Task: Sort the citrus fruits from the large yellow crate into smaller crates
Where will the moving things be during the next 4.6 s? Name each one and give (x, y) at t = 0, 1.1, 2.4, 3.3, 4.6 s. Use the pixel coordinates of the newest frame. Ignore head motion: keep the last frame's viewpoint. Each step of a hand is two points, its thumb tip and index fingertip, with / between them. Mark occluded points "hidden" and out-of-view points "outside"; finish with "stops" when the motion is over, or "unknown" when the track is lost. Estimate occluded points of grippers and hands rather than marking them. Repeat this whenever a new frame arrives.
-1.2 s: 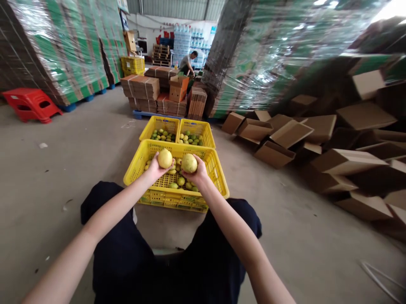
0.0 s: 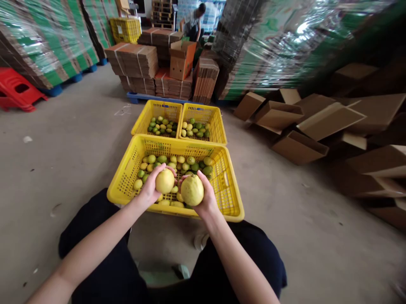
smooth yellow lemon: (165, 181) (167, 186) (160, 175) (162, 176) (159, 192)
large bumpy yellow-green lemon: (192, 190) (188, 193) (191, 186) (189, 187) (186, 204)
left hand: (167, 162)/(171, 171) (168, 173)/(174, 180) (157, 163)/(162, 165) (158, 166)/(168, 167) (163, 170)/(162, 180)
right hand: (193, 170)/(189, 176) (188, 174)/(184, 178) (194, 174)/(190, 174) (190, 175)/(185, 174) (185, 192)/(183, 194)

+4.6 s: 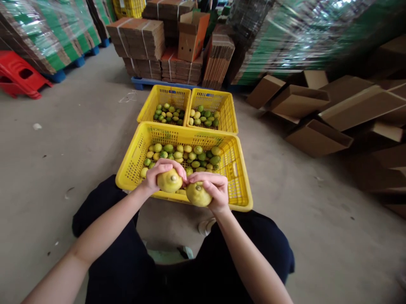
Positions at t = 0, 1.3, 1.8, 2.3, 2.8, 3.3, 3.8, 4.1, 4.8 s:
smooth yellow lemon: (169, 180) (174, 162) (175, 154) (182, 166) (182, 162) (174, 158) (172, 157) (173, 163) (172, 164)
large bumpy yellow-green lemon: (199, 193) (197, 172) (206, 166) (204, 168) (206, 168) (207, 173) (201, 172) (204, 174) (200, 176)
left hand: (173, 158)/(172, 168) (168, 156)/(179, 157) (184, 165)/(172, 144) (183, 170)/(185, 161) (180, 165)/(178, 152) (173, 150)/(180, 150) (166, 150)/(177, 148) (171, 151)/(177, 153) (168, 151)/(174, 154)
right hand: (198, 181)/(195, 183) (201, 164)/(193, 163) (195, 166)/(207, 155) (197, 169)/(204, 159) (202, 171)/(207, 154) (207, 160)/(205, 161) (207, 159)/(202, 160) (205, 159)/(202, 160) (203, 162)/(200, 165)

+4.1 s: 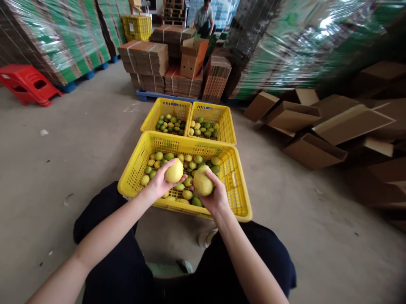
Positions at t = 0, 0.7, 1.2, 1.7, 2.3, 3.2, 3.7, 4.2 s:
smooth yellow lemon: (174, 171) (173, 172) (173, 171) (173, 173) (166, 179) (157, 199) (168, 154) hidden
large bumpy yellow-green lemon: (203, 182) (200, 184) (202, 183) (200, 183) (208, 182) (222, 231) (226, 235) (210, 233)
left hand: (173, 159)/(178, 161) (169, 159)/(176, 162) (168, 162)/(176, 161) (170, 161)/(181, 165) (163, 168)/(175, 174) (155, 190)/(163, 187) (162, 146)/(164, 145) unknown
right hand: (205, 168)/(202, 169) (202, 171)/(200, 173) (206, 168)/(203, 170) (204, 170)/(197, 171) (212, 170)/(203, 169) (226, 218)/(219, 208) (230, 223)/(224, 212) (211, 217)/(207, 212)

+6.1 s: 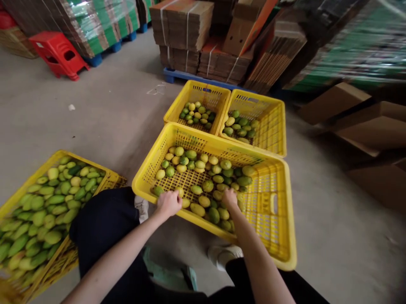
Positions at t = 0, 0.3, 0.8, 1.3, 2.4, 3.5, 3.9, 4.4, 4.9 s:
small yellow lemon with green patch: hidden (182, 202) (182, 196) (184, 198) (218, 190) (238, 214) (227, 211) (222, 199) (221, 199)
large green citrus with pale patch: hidden hidden hidden hidden (250, 215) (262, 230) (251, 230) (246, 216) (244, 214)
left hand: (178, 197)/(177, 197) (188, 203)/(183, 181) (187, 201)/(179, 189) (187, 202)/(179, 192) (221, 198)/(224, 178) (230, 218)/(253, 213) (235, 201)/(227, 211) (228, 184)/(222, 205) (226, 186)/(220, 203)
right hand: (222, 196)/(220, 190) (194, 194)/(194, 187) (191, 181)/(193, 182) (186, 167)/(181, 158) (231, 230)/(244, 196) (256, 229)/(266, 214) (254, 208)/(241, 206) (251, 202)/(234, 205) (249, 197)/(233, 208)

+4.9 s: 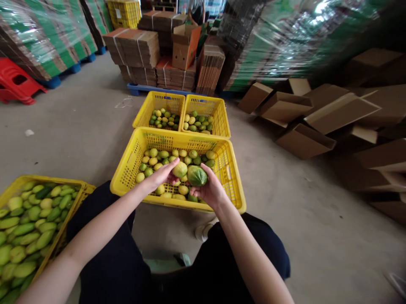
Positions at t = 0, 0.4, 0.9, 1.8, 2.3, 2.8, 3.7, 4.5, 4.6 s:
small yellow lemon with green patch: (180, 170) (182, 165) (182, 169) (164, 166) (166, 165) (166, 169) stops
large green citrus with pale patch: (197, 176) (202, 169) (201, 167) (196, 171) (188, 171) (194, 174) (192, 176) stops
left hand: (180, 158)/(181, 174) (188, 172)/(184, 156) (187, 179)/(185, 163) (168, 152)/(170, 158) (159, 157)/(169, 157) (166, 159)/(170, 161) (166, 160)/(174, 161) (166, 159)/(168, 161) (166, 159)/(168, 161)
right hand: (198, 163)/(189, 173) (196, 167)/(204, 162) (196, 172)/(201, 156) (199, 160)/(191, 162) (193, 162)/(189, 161) (197, 162)/(192, 164) (195, 164)/(191, 164) stops

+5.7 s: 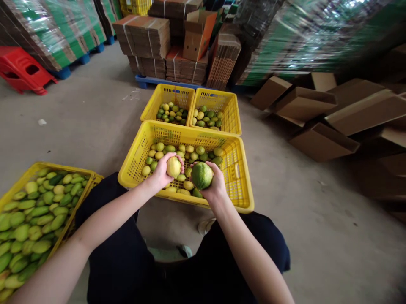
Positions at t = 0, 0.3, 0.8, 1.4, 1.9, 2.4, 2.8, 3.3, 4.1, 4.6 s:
small yellow lemon with green patch: (174, 166) (173, 165) (171, 163) (172, 162) (171, 159) (168, 159) (171, 162) (173, 160) (175, 161) (174, 165)
left hand: (176, 154)/(178, 158) (175, 152)/(177, 156) (172, 150)/(172, 153) (176, 152)/(173, 153) (168, 150)/(175, 151) (167, 150)/(174, 150) (169, 155)/(176, 153) (172, 151)/(178, 155) (172, 154)/(180, 155) (173, 157)/(181, 155)

